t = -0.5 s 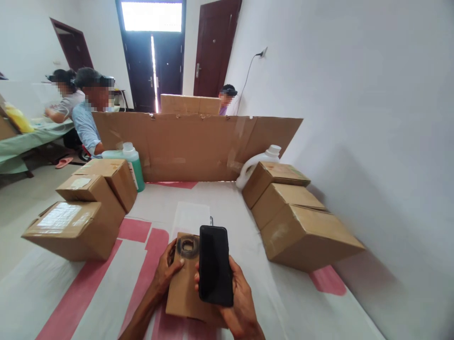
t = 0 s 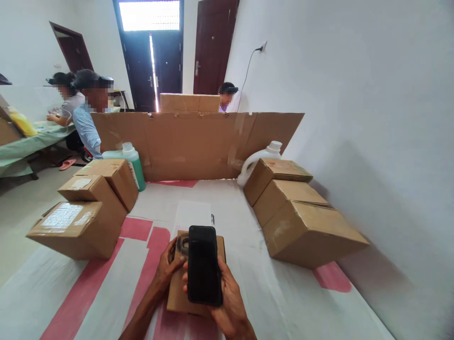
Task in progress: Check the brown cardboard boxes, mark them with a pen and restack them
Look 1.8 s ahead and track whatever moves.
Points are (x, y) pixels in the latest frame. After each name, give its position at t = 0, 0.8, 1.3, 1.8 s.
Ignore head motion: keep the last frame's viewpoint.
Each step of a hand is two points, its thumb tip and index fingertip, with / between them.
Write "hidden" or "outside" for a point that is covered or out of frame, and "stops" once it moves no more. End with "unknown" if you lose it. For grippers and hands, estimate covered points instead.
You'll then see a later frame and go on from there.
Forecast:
black smartphone: (204, 265) (199, 265) (209, 261) (216, 271)
right hand: (215, 253)/(193, 257) (211, 253)/(190, 255) (219, 254)/(203, 251) (226, 260)/(207, 258)

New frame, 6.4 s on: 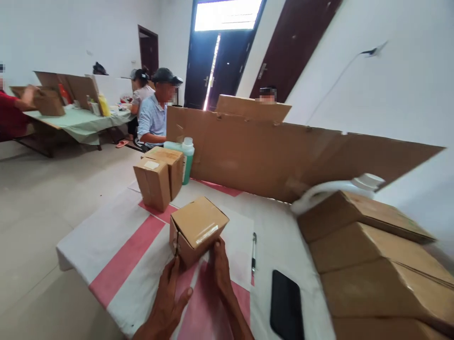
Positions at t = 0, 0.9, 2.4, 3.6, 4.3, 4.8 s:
cardboard box with torn corner: (197, 230) (197, 229) (209, 220) (241, 286) (258, 321) (256, 326)
left hand: (183, 287)/(176, 261) (181, 243)/(180, 255) (184, 213)/(184, 218) (214, 234)/(233, 233) (248, 282)/(258, 254) (261, 289)/(258, 271)
right hand: (220, 245)/(213, 234) (218, 252)/(225, 231) (234, 230)/(231, 218) (236, 319)/(254, 303) (286, 310)/(275, 278) (299, 292)/(272, 285)

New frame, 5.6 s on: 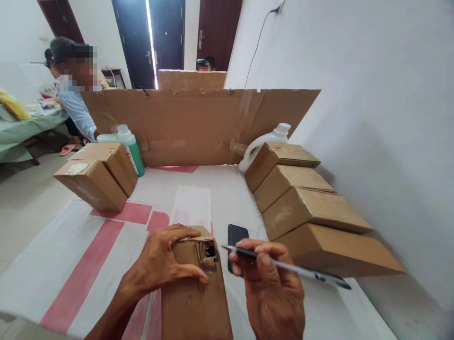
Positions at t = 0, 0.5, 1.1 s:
pen: (284, 265) (266, 271) (212, 224)
cardboard box with torn corner: (194, 291) (195, 289) (179, 283)
left hand: (209, 279)/(203, 235) (212, 284)/(208, 238) (183, 269)/(180, 236)
right hand: (263, 246)/(257, 252) (227, 256)/(224, 261) (213, 235)/(214, 238)

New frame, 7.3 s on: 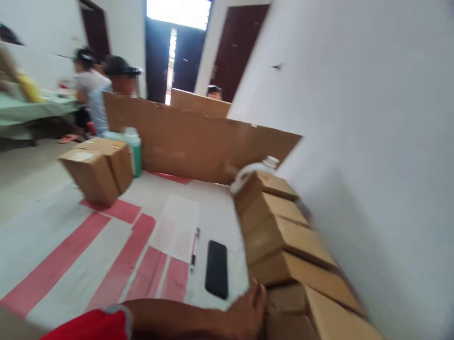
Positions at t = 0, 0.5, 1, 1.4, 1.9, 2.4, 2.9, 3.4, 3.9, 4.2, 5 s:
pen: (195, 249) (195, 249) (195, 249) (195, 249) (195, 249) (195, 249) (195, 249) (195, 249) (195, 249) (195, 249) (216, 238)
narrow cardboard box with hole: (89, 176) (89, 176) (103, 186) (149, 208) (144, 218) (136, 199) (145, 199) (153, 221) (161, 260) (163, 266) (161, 282)
left hand: outside/(266, 289) (142, 211)/(140, 203) (95, 198)/(107, 194) (144, 248)/(139, 229) (124, 241)/(130, 227) (110, 231)/(109, 207) (132, 209)/(134, 206) (148, 228)/(154, 215) (154, 243)/(150, 221) (164, 232)/(162, 209) (171, 253)/(173, 231)

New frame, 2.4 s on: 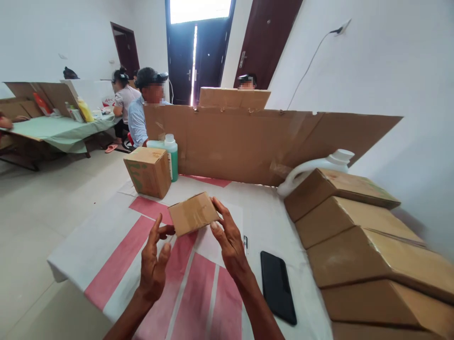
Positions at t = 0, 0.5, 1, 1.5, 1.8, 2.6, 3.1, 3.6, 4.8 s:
black smartphone: (277, 286) (277, 286) (277, 286) (277, 286) (277, 286) (277, 286) (277, 286) (277, 286) (253, 298)
pen: (245, 246) (245, 246) (245, 246) (245, 246) (245, 246) (282, 259) (277, 255) (245, 247) (259, 235)
narrow cardboard box with hole: (193, 213) (192, 209) (203, 233) (219, 279) (223, 288) (223, 307) (222, 305) (223, 301) (222, 287)
left hand: (165, 243)/(160, 218) (176, 217)/(177, 213) (196, 239)/(198, 224) (205, 256)/(194, 230) (213, 244)/(205, 218) (224, 270)/(221, 243) (223, 265)/(221, 244) (216, 259)/(214, 240) (228, 279)/(224, 238)
right hand: (214, 221)/(214, 200) (206, 211)/(201, 208) (219, 224)/(200, 229) (223, 268)/(211, 257) (223, 279)/(213, 266) (260, 246)/(255, 250) (256, 244)/(255, 251) (243, 260)/(245, 261) (270, 282)/(232, 280)

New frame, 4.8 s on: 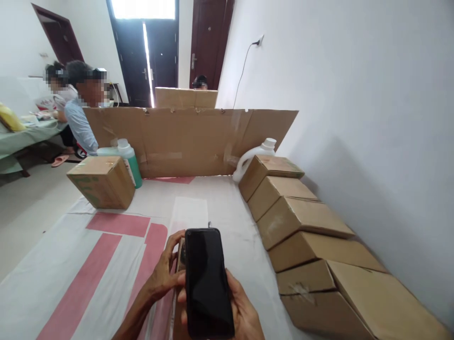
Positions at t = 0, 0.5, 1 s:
black smartphone: (209, 282) (199, 283) (215, 276)
narrow cardboard box with hole: (180, 283) (174, 286) (183, 305)
right hand: (219, 263)/(188, 273) (211, 267)/(180, 277) (229, 263)/(200, 262)

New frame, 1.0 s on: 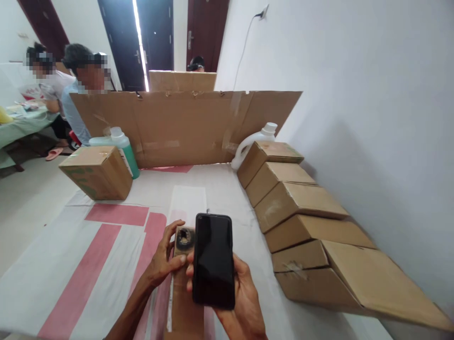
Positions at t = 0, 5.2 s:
black smartphone: (214, 261) (229, 243)
left hand: (185, 257)/(182, 223) (141, 185)/(159, 182)

